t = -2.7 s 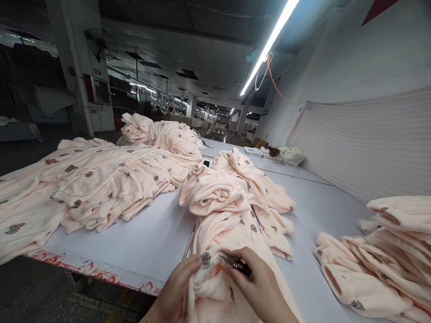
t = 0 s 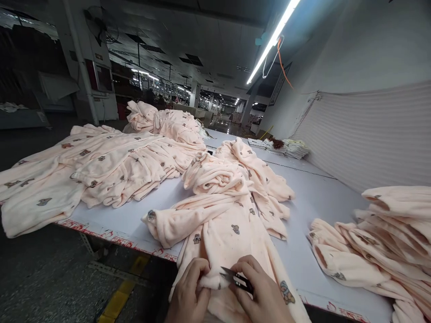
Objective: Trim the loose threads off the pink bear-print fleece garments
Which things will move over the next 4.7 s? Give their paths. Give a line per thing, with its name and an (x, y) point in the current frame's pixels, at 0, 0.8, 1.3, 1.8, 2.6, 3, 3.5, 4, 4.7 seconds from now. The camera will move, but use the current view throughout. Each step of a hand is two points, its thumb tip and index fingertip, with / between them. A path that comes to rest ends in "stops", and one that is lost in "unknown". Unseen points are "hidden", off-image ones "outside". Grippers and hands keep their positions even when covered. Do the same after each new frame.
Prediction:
black thread snips: (237, 280) (244, 270) (244, 269) (245, 268) (241, 284) (213, 284) (238, 256) (228, 244) (225, 251)
pink bear-print fleece garment: (226, 235) (230, 236) (232, 235) (232, 235) (231, 240) (222, 243) (221, 234) (221, 231) (222, 230)
left hand: (204, 291)/(211, 282) (217, 266)/(221, 270) (221, 257)/(232, 256) (216, 252)/(233, 250) (217, 250)/(221, 241) (181, 228)/(180, 220) (200, 272)/(199, 269) (204, 265)/(209, 250) (195, 248)/(203, 231)
right hand: (238, 285)/(231, 277) (244, 273)/(240, 268) (239, 270)/(234, 261) (240, 265)/(235, 260) (231, 294)/(227, 283) (214, 288)/(209, 289) (244, 261)/(235, 258) (231, 248)/(225, 242) (223, 254)/(218, 252)

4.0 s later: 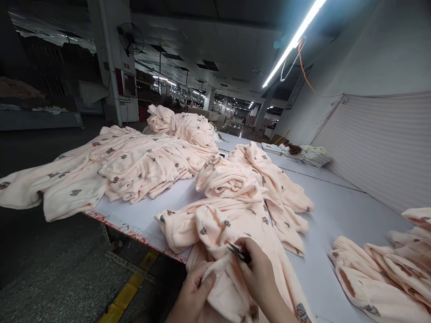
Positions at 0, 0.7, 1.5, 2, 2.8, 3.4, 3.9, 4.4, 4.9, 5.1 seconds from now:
black thread snips: (240, 253) (237, 260) (197, 309) (211, 297) (215, 290) (246, 276) (242, 275) (252, 269) (252, 267) (254, 265)
pink bear-print fleece garment: (232, 239) (234, 238) (236, 249) (233, 248) (232, 247) (235, 246) (234, 244) (235, 241) (238, 246) (239, 245)
left hand: (214, 272)/(220, 257) (206, 253)/(215, 236) (195, 249)/(200, 241) (194, 307)/outside (199, 280)/(201, 291) (208, 257)/(206, 265) (230, 293)/(217, 267) (216, 261)/(230, 258) (227, 266)/(239, 257) (234, 258)/(242, 247)
right hand: (243, 258)/(236, 251) (235, 263)/(229, 260) (203, 318)/(196, 311) (216, 307)/(210, 304) (220, 294)/(219, 295) (233, 282)/(239, 284) (233, 281)/(236, 284) (243, 270)/(237, 260) (247, 270)/(240, 264) (253, 269)/(248, 264)

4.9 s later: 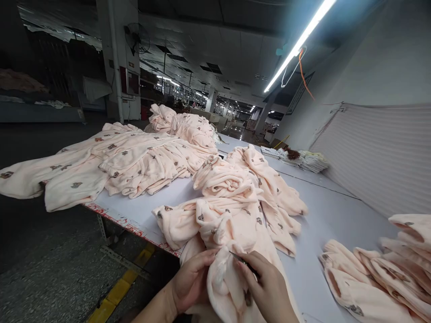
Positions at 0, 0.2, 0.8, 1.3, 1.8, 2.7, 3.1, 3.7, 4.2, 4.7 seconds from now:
black thread snips: (242, 261) (244, 259) (219, 281) (213, 271) (210, 268) (226, 253) (228, 258) (236, 261) (259, 271) (283, 282)
pink bear-print fleece garment: (230, 240) (231, 240) (229, 239) (229, 235) (229, 236) (232, 233) (233, 236) (237, 243) (237, 249) (236, 247)
left hand: (218, 258)/(230, 250) (226, 251)/(234, 242) (194, 222)/(200, 226) (190, 273)/(194, 267) (190, 272)/(197, 264) (192, 248)/(206, 249) (195, 251)/(209, 250) (209, 248)/(217, 246) (231, 239)/(226, 216) (185, 209)/(183, 197)
right hand: (237, 263)/(231, 258) (243, 262)/(238, 259) (213, 284)/(205, 275) (214, 276)/(208, 258) (209, 272)/(202, 261) (223, 252)/(220, 249) (220, 255)/(216, 250) (234, 265)/(228, 259) outside (277, 279)/(270, 273)

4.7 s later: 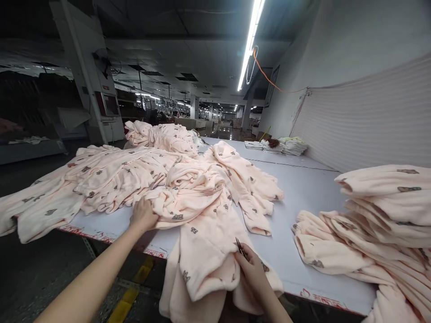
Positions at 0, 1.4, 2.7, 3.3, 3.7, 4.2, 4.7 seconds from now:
black thread snips: (241, 250) (220, 250) (208, 269) (220, 268) (230, 241) (230, 248) (214, 272)
pink bear-print fleece garment: (202, 231) (193, 229) (194, 230) (192, 231) (189, 230) (190, 228) (192, 226)
left hand: (154, 209)/(153, 199) (194, 245)/(203, 249) (195, 241)/(196, 246) (167, 222)/(169, 221) (167, 233)/(166, 243) (198, 254)/(204, 249) (187, 259)/(193, 251)
right hand: (235, 249)/(232, 247) (218, 252)/(217, 251) (210, 270)/(206, 266) (211, 270)/(209, 274) (221, 241)/(221, 242) (224, 249)/(222, 249) (217, 278)/(213, 262)

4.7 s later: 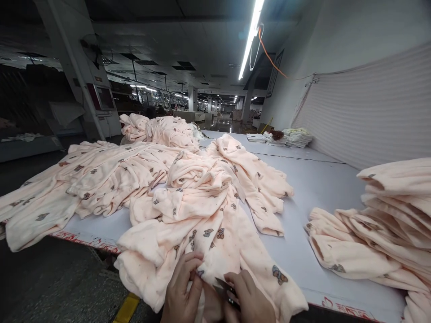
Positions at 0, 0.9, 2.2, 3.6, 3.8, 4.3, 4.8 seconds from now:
black thread snips: (228, 290) (225, 270) (262, 233) (286, 275) (286, 270) (286, 270) (317, 246)
pink bear-print fleece garment: (199, 235) (199, 237) (204, 215) (229, 219) (233, 219) (240, 217) (235, 212)
left hand: (195, 276)/(202, 267) (208, 274)/(215, 265) unknown
right hand: (231, 297)/(226, 278) (223, 270)/(218, 263) (260, 227)/(259, 225) (290, 281)/(282, 271) (286, 271)/(285, 270) (290, 275)/(281, 267) (323, 258)/(313, 242)

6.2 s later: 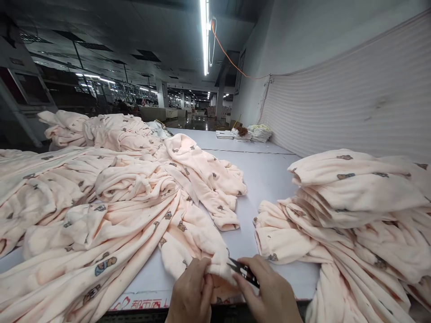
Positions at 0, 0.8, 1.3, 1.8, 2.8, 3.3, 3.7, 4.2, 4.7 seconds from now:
black thread snips: (244, 272) (223, 272) (214, 275) (210, 276) (233, 248) (226, 226) (215, 249) (211, 263) (214, 278)
pink bear-print fleece garment: (158, 229) (154, 228) (150, 229) (154, 226) (147, 223) (130, 208) (91, 229) stops
pink bear-print fleece garment: (205, 174) (205, 174) (205, 174) (205, 174) (205, 174) (204, 179) (192, 204) stops
left hand: (205, 276)/(214, 265) (203, 271)/(205, 273) (201, 270)/(205, 266) (184, 245)/(199, 241) (169, 259)/(174, 260) (160, 241)/(161, 235) unknown
right hand: (238, 276)/(235, 266) (220, 275)/(214, 270) (216, 283)/(210, 273) (205, 278)/(200, 267) (221, 243)/(220, 234) (228, 230)/(223, 227) (211, 251)/(209, 251) (207, 263)/(211, 269) (207, 281)/(201, 268)

